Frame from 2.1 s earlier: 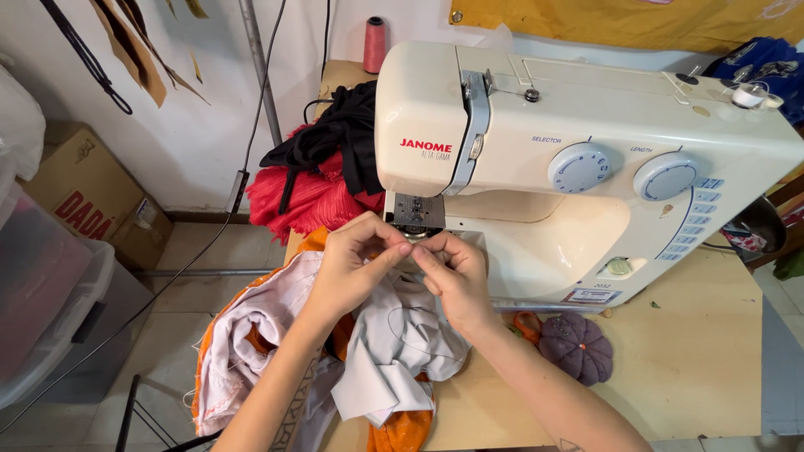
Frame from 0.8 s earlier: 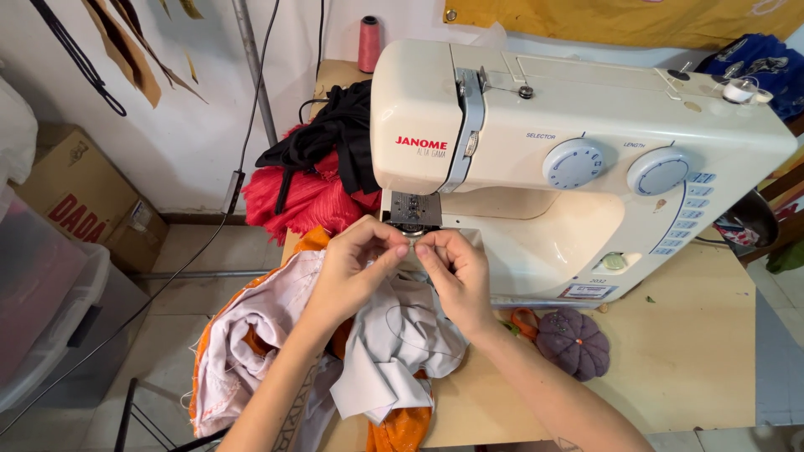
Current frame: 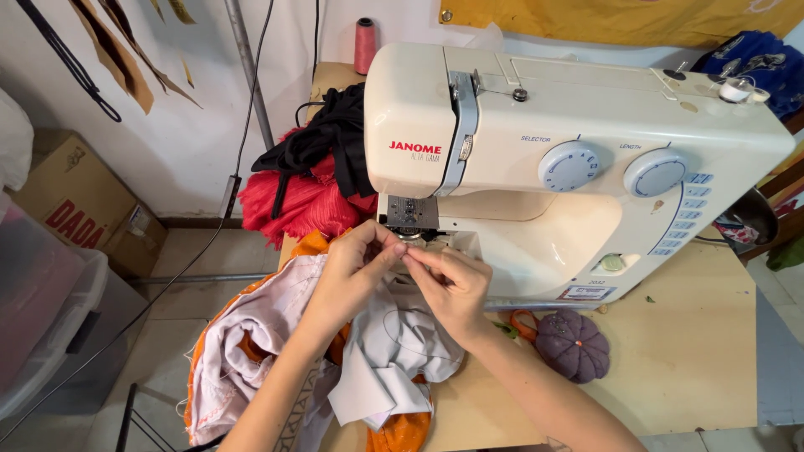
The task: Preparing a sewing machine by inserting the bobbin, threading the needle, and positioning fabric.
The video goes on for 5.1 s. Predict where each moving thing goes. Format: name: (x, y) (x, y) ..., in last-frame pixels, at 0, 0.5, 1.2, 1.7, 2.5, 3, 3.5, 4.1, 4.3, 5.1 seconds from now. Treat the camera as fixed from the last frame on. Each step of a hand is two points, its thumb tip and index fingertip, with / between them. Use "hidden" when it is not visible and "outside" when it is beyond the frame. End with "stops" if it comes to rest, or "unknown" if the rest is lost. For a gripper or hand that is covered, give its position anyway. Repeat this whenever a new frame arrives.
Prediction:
thin sewing thread: (404, 249) (401, 214) (416, 211) (409, 223) (405, 227) (401, 211) (408, 209) stops
left hand: (405, 245)/(401, 252) (383, 219)/(390, 214) (393, 225)/(406, 206) (391, 226)/(402, 216) (404, 225)/(406, 211) (383, 210)/(385, 205) (383, 217)/(399, 207) (387, 219)/(404, 208) (388, 219)/(404, 207) (392, 223)/(404, 206)
right hand: (404, 252)/(405, 246) (413, 219)/(411, 216) (426, 215)/(424, 215) (412, 239)/(415, 237) (402, 240)/(400, 249) (419, 209)/(420, 213) (418, 208)/(417, 212) (417, 208)/(416, 214) (417, 208)/(417, 215) (414, 208)/(415, 206)

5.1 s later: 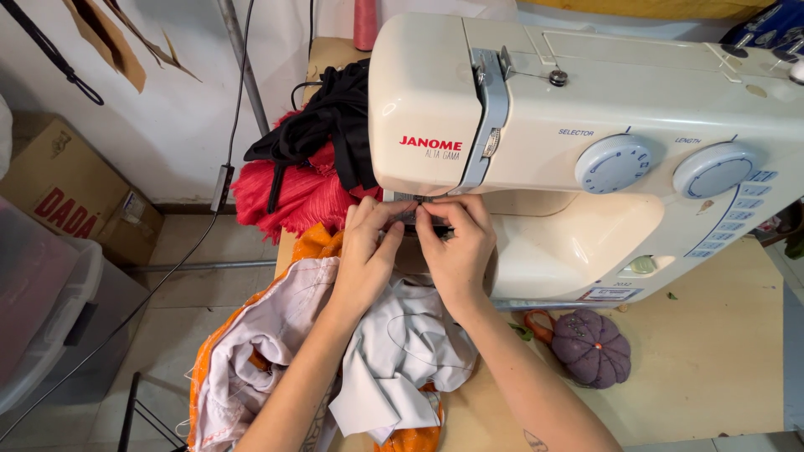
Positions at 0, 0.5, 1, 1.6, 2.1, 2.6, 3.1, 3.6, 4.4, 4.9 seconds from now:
thin sewing thread: (418, 206) (420, 208) (421, 207) (423, 207) (429, 217) (421, 206) (419, 204) (404, 206) (394, 230) (380, 227)
left hand: (399, 225)/(413, 206) (402, 228)/(417, 203) (404, 227)/(419, 200) (400, 226)/(419, 201) (406, 228)/(432, 224) (417, 213)/(408, 196) (416, 209)/(411, 207) (359, 197)/(365, 199) (371, 242)/(357, 273) (349, 239)/(325, 269)
right hand: (423, 207)/(425, 205) (419, 211)/(424, 203) (443, 230)/(428, 203) (445, 233)/(426, 203) (446, 232)/(427, 202) (449, 231)/(426, 200) (433, 221)/(423, 199) (439, 216)/(441, 220) (437, 226)/(439, 213) (433, 215)/(443, 214)

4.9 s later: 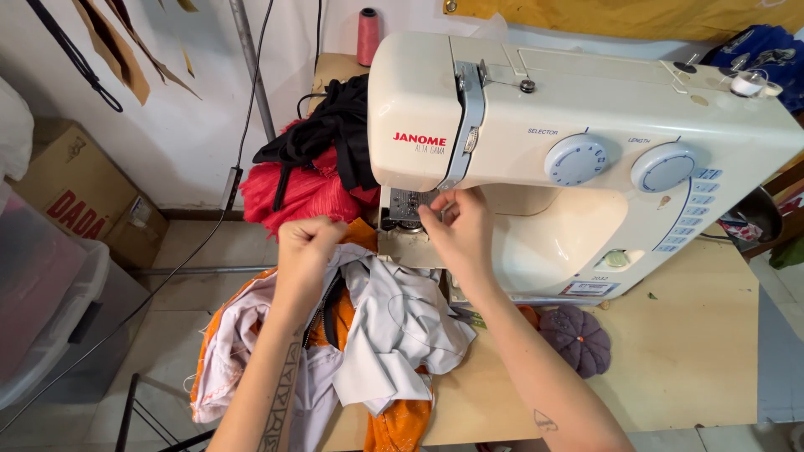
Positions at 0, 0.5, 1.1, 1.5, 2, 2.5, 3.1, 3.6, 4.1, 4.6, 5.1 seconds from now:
left hand: (347, 229)/(324, 254) (356, 195)/(347, 232) (403, 212)/(396, 186) (399, 221)/(395, 190) (400, 222)/(398, 191) (397, 227)/(392, 208) (402, 216)/(401, 215) (397, 212)/(393, 211) (398, 211)/(396, 211) (404, 219)/(402, 216) (395, 223)/(390, 221)
right hand: (423, 211)/(433, 211) (409, 223)/(405, 219) (501, 229)/(503, 230) (788, 195)/(776, 209) (800, 143)/(773, 119) (803, 127)/(785, 125) outside/(788, 113) (780, 111)/(760, 118) (738, 117)/(724, 126) outside/(735, 95) outside/(754, 110)

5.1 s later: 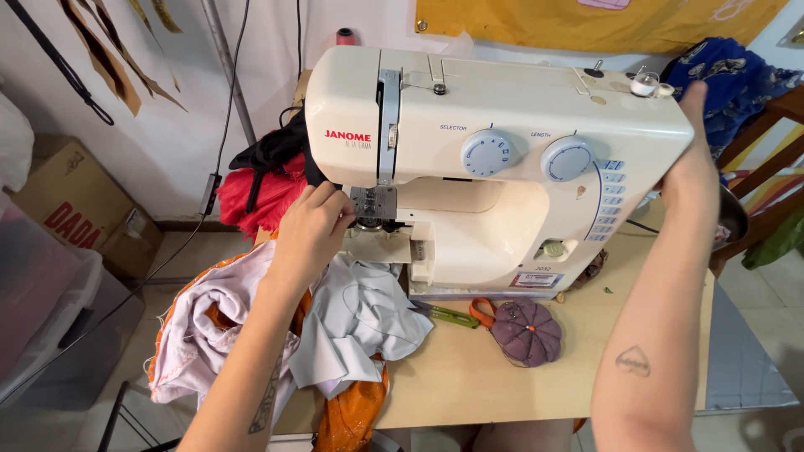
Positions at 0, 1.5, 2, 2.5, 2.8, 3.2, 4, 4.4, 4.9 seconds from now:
green thread snips: (448, 315) (426, 302) (410, 235) (384, 225) (367, 230) (362, 227) (415, 283) (419, 303) (421, 298)
thin sewing thread: hidden (276, 199) (307, 211) (305, 212) (302, 206) (306, 207) (320, 191) (340, 210) (321, 197)
left hand: (348, 216)/(342, 214) (212, 200)/(211, 197) (289, 216)/(269, 207) (262, 225)/(235, 248) (259, 211)/(236, 242) (260, 211)/(246, 239) (281, 200)/(299, 192) (329, 216)/(314, 224) (292, 196)/(284, 211)
right hand: (708, 79)/(665, 108) (451, 318)/(442, 311) (423, 241)/(421, 233) (401, 222)/(394, 219) (386, 233)/(379, 230) (376, 227)/(372, 226) (430, 295)/(428, 291) (437, 314)/(431, 307) (432, 307)/(438, 309)

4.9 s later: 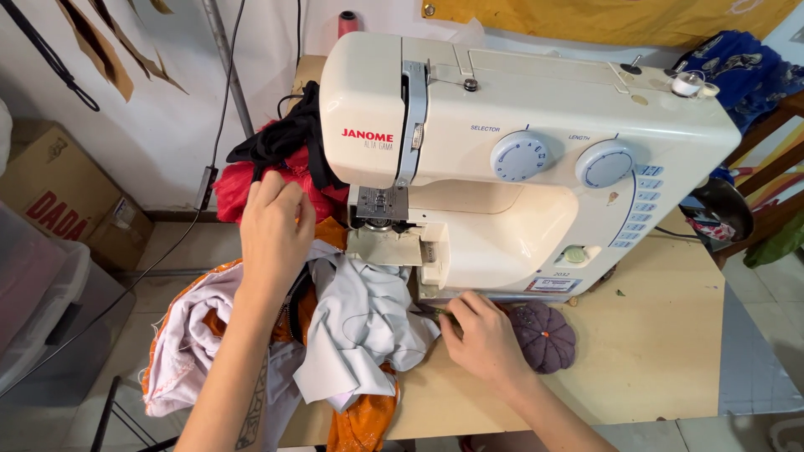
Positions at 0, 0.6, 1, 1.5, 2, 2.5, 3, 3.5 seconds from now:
orange garment with white lining: (297, 331) (297, 331) (297, 331) (297, 331) (300, 330) (313, 328) (326, 329) (363, 342)
green thread snips: (440, 313) (444, 317) (447, 321) (452, 326) stops
cream hinged bobbin cover: (386, 249) (385, 247) (383, 245) (382, 228) stops
left hand: (299, 199)/(291, 216) (296, 193)/(283, 214) (293, 188)/(287, 211) (311, 203)/(295, 216) (306, 220)/(288, 220) (264, 238)/(223, 245) (356, 346)/(293, 269) (393, 384)/(350, 293)
right hand: (445, 316)/(452, 318) (422, 264)/(423, 254) (410, 255)/(414, 263) (414, 227)/(436, 233) (374, 269)/(364, 248) (387, 313)/(376, 322) (416, 316)/(384, 280) (352, 380)/(376, 266)

